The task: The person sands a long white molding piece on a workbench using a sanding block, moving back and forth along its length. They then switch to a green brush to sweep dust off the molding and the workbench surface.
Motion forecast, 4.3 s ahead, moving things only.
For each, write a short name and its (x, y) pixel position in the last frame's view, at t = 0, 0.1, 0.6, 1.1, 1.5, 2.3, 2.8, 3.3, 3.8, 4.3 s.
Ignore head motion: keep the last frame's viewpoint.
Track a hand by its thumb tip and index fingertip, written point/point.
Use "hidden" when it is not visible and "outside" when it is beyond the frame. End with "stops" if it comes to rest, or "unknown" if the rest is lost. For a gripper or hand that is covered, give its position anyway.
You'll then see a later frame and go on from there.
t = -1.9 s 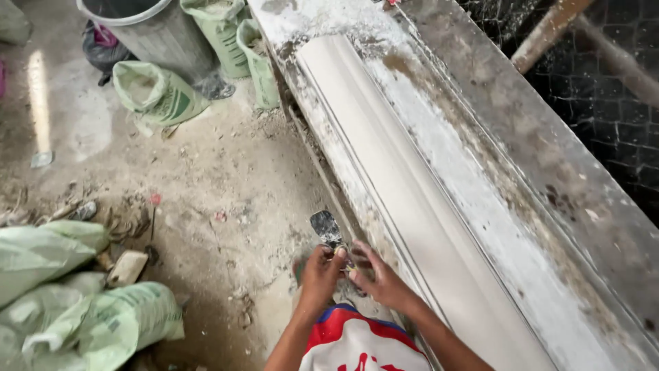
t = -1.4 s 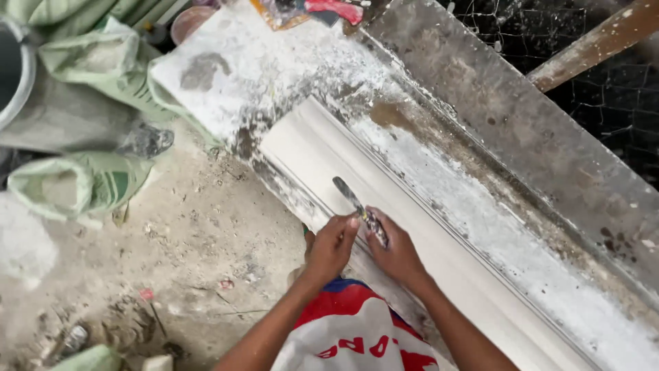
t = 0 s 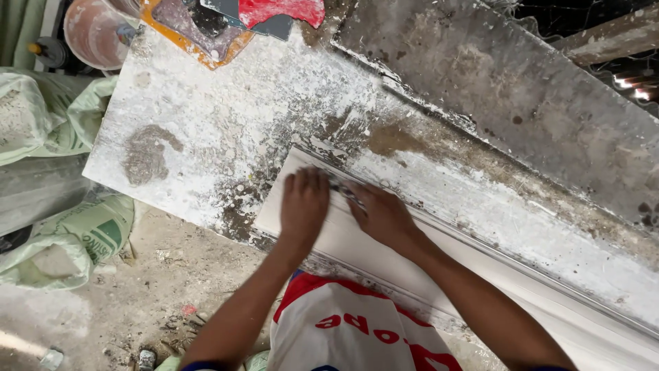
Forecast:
plaster-stained metal putty knife: (338, 188) (365, 203) (344, 183) (342, 181) (331, 179) (364, 192) (359, 169) (328, 164) (311, 190) (379, 218)
left hand: (321, 191)/(320, 174) (343, 202)/(342, 189) (322, 185)/(322, 174) (320, 180)/(323, 173) (308, 177)/(311, 173) (342, 191)/(342, 183) (353, 195)/(346, 175) (326, 183)/(312, 167) (274, 188)/(294, 177) (356, 209)/(357, 205)
right hand: (351, 203)/(347, 180) (375, 219)/(372, 201) (356, 199)/(355, 180) (341, 196)/(340, 176) (339, 192)/(337, 179) (372, 207)/(371, 193) (368, 201)/(378, 175) (413, 270)/(431, 243) (446, 302)/(476, 311) (437, 311)/(449, 316)

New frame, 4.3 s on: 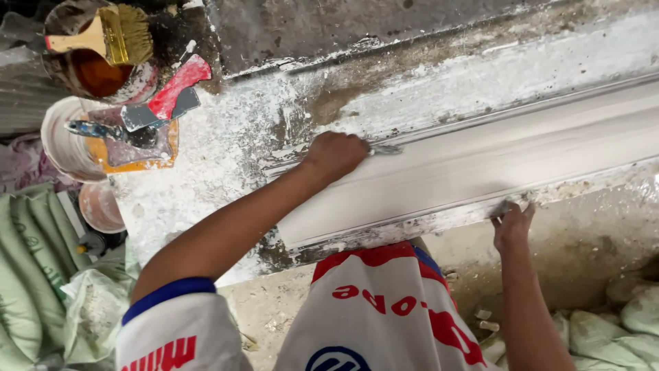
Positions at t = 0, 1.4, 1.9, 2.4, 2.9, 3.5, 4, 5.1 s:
plaster-stained metal putty knife: (375, 149) (374, 151) (603, 104) (512, 121) (642, 101) outside outside outside
left hand: (350, 156)/(351, 153) (352, 159)/(351, 151) (580, 95)/(573, 96) (489, 127)/(489, 115) (616, 102)/(604, 104) outside (654, 88)/outside outside
right hand: (511, 204)/(529, 203) (485, 215)/(505, 195) (542, 227)/(531, 217) (655, 189)/outside (631, 188)/(646, 175) outside outside outside

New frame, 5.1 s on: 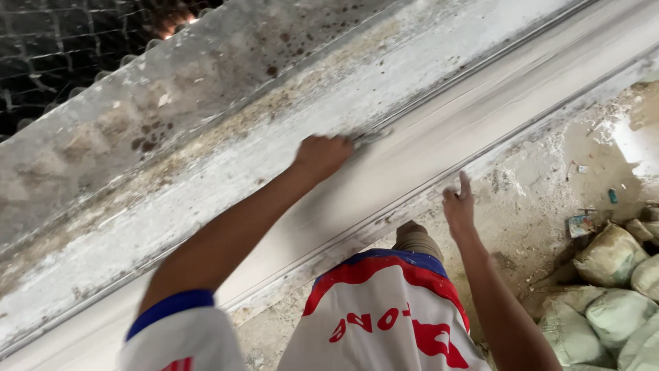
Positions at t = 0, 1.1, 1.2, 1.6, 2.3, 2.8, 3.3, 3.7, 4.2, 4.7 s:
plaster-stained metal putty knife: (362, 139) (500, 44) (483, 55) (454, 82) outside outside outside outside outside outside
left hand: (338, 154)/(341, 145) (486, 57)/(469, 67) (471, 62)/(459, 70) (435, 97)/(436, 84) (594, 3)/outside outside outside outside outside outside
right hand: (446, 193)/(463, 172) (534, 133)/(541, 103) (535, 130)/(542, 102) (590, 113)/(605, 93) outside (657, 57)/outside (656, 53)/(658, 44) outside (655, 54)/(658, 44) (654, 56)/(653, 48)

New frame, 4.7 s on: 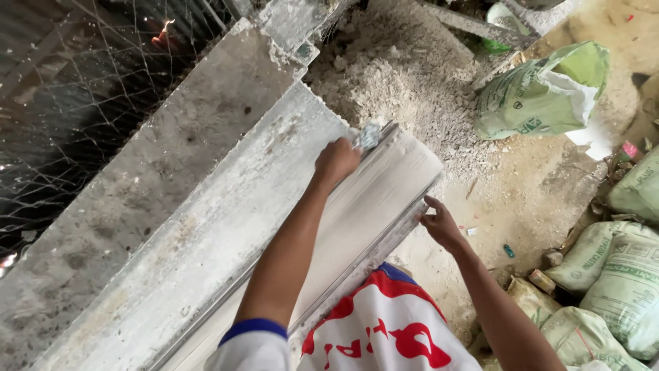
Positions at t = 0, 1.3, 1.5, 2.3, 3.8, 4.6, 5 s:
plaster-stained metal putty knife: (366, 139) (325, 126) (319, 124) (274, 172) outside outside outside
left hand: (362, 150)/(353, 145) (316, 138)/(320, 139) (310, 113)/(330, 102) (268, 189)/(259, 169) outside outside outside
right hand: (415, 214)/(426, 196) (416, 213)/(426, 194) (418, 215)/(427, 195) (449, 185)/(459, 170) outside outside outside

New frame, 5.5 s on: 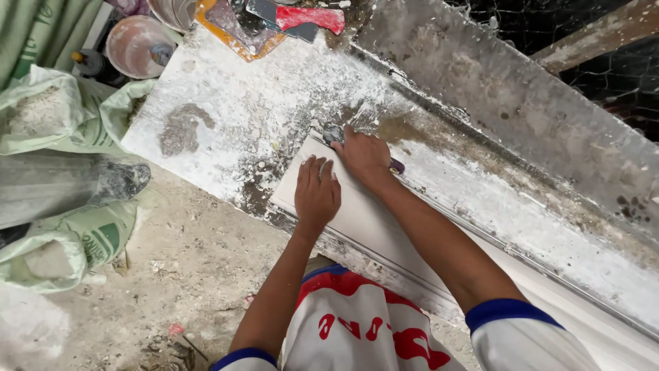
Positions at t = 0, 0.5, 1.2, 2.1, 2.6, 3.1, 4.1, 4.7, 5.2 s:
plaster-stained metal putty knife: (338, 138) (361, 149) (358, 149) (332, 139) (326, 139) (332, 155) (345, 152) (360, 156) (348, 173)
left hand: (333, 176)/(329, 162) (330, 174)/(326, 160) (330, 179)/(327, 165) (326, 182)/(323, 167) (332, 182)/(328, 167) (330, 181)/(325, 164) (326, 181)/(320, 164) (342, 173)/(343, 150) (334, 177)/(334, 164)
right hand: (335, 146)/(354, 138) (355, 157)/(374, 153) (351, 157)/(367, 156) (324, 147)/(339, 145) (322, 142)/(340, 137) (346, 168)/(338, 156) (345, 160)/(354, 148) (410, 213)/(402, 198) (492, 353)/(497, 352)

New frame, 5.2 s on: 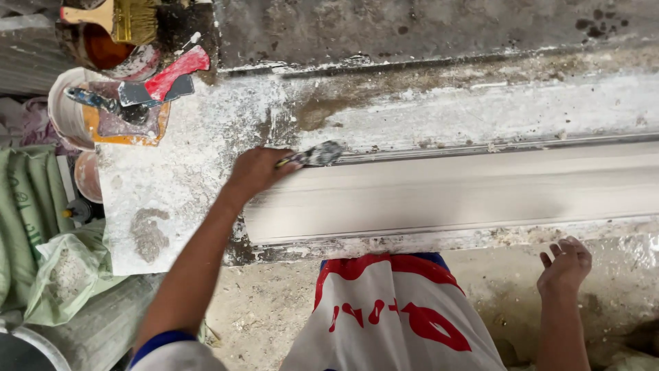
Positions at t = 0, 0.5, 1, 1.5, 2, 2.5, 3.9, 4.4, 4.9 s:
plaster-stained metal putty knife: (309, 157) (301, 159) (416, 148) (368, 148) (298, 171) (500, 162) (579, 150) (430, 148) (629, 149)
left hand: (297, 169)/(293, 156) (283, 169)/(279, 155) (408, 159)/(396, 157) (353, 158)/(348, 150) (281, 181)/(275, 167) (486, 170)/(471, 166) (561, 160)/(546, 155) (422, 156)/(407, 144) (614, 158)/(594, 156)
right hand: (563, 239)/(569, 235) (544, 247)/(561, 250) (556, 233)/(562, 242) (546, 231)/(559, 249) (549, 234)/(567, 227) (540, 242)/(559, 233) (535, 259)/(540, 252) (644, 240)/outside (655, 237)/outside

